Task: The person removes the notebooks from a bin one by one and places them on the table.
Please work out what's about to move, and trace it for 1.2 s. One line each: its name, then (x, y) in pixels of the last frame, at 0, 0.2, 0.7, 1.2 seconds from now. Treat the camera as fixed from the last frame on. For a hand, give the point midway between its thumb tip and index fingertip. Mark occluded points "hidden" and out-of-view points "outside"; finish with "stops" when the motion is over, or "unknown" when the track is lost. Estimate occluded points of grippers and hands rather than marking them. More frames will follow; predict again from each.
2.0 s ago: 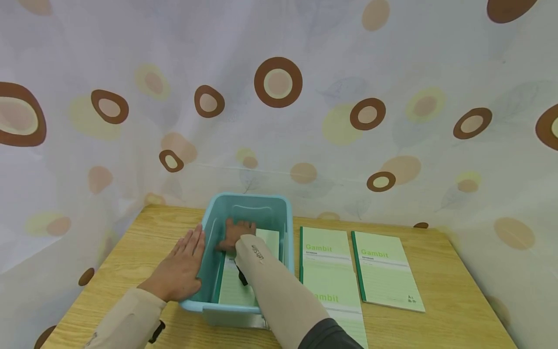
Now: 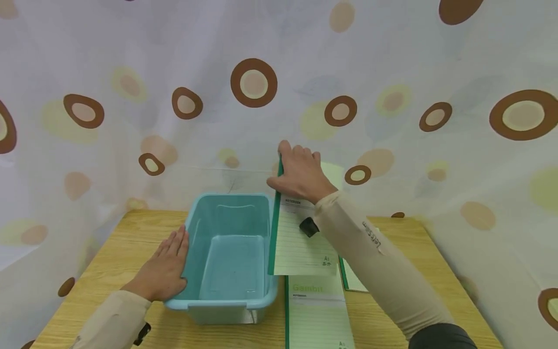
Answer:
light green notebook: (306, 217) (336, 236) (374, 278) (388, 304)
right hand: (285, 172) (311, 191) (348, 238) (353, 259)

